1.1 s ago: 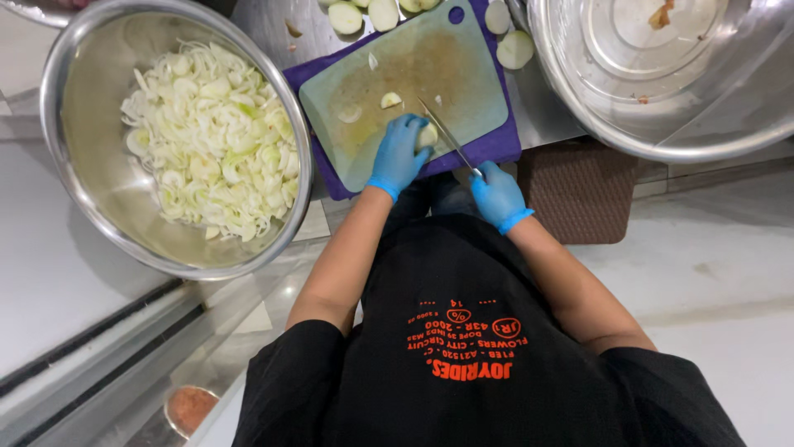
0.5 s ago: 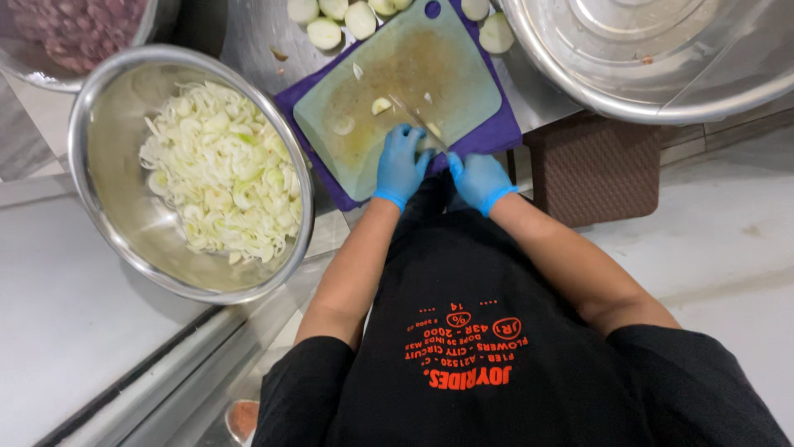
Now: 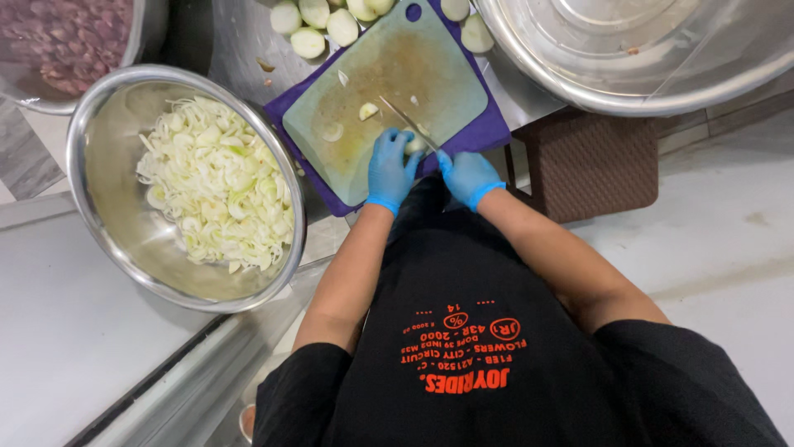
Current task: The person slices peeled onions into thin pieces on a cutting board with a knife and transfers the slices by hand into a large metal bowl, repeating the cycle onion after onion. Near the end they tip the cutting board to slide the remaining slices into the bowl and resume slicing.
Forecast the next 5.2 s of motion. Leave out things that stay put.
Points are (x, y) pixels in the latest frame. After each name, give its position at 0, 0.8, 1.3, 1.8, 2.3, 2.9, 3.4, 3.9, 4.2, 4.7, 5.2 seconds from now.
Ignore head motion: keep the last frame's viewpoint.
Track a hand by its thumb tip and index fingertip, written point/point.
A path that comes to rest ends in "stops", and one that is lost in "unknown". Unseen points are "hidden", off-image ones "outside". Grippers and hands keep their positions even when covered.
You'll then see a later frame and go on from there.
kitchen knife: (418, 130) (417, 139) (419, 128) (418, 138) (418, 121) (429, 135) (431, 130) (434, 127) (425, 126) (425, 135) (427, 133)
left hand: (419, 152)/(410, 138) (414, 152)/(405, 136) (412, 147)/(403, 134) (416, 150)/(407, 136) (417, 141)/(407, 125) (420, 145)/(409, 129) (431, 143)/(419, 133) (431, 140)/(423, 135) (426, 140)/(419, 129) stops
right hand: (439, 152)/(452, 167) (440, 160)/(455, 177) (439, 152)/(451, 171) (437, 158)/(451, 175) (435, 138)/(451, 161) (448, 159)/(456, 147) (457, 162)/(469, 157) (460, 155)/(469, 153) (458, 154)/(460, 148) (450, 157)/(458, 155) (450, 157)/(457, 154)

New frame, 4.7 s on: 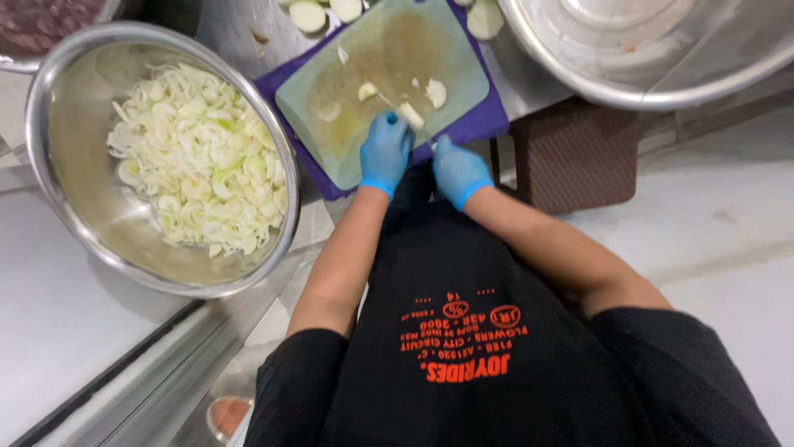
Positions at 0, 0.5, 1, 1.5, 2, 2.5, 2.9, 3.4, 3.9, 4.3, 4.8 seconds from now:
kitchen knife: (413, 127) (414, 125) (404, 122) (407, 124) (407, 127) (410, 130) (411, 127) (409, 131) (402, 121) (414, 123) (429, 132)
peeled onion half: (404, 120) (405, 123) (398, 122) (400, 122) (399, 125) (401, 126) (405, 122) (428, 99) stops
peeled onion half: (485, 19) (485, 19) (485, 19) (485, 19) (485, 19) (485, 19) (485, 19) (485, 19) (489, 4) outside (324, 32)
left hand: (409, 134)/(405, 127) (410, 136)/(404, 131) (407, 131)/(404, 121) (408, 133)/(405, 122) (407, 135)/(405, 122) (408, 135)/(404, 127) (408, 131)/(401, 128) (398, 131)/(392, 130) (494, 32)/outside (513, 25)/outside (358, 31)/(333, 22)
right hand: (437, 150)/(444, 148) (436, 151)/(443, 148) (434, 154)/(438, 148) (435, 152)/(440, 147) (436, 156)/(441, 150) (439, 160)/(443, 152) (432, 157)/(441, 149) (433, 155)/(438, 150) (451, 163)/(457, 155) (467, 161)/(471, 155) (452, 157)/(461, 149)

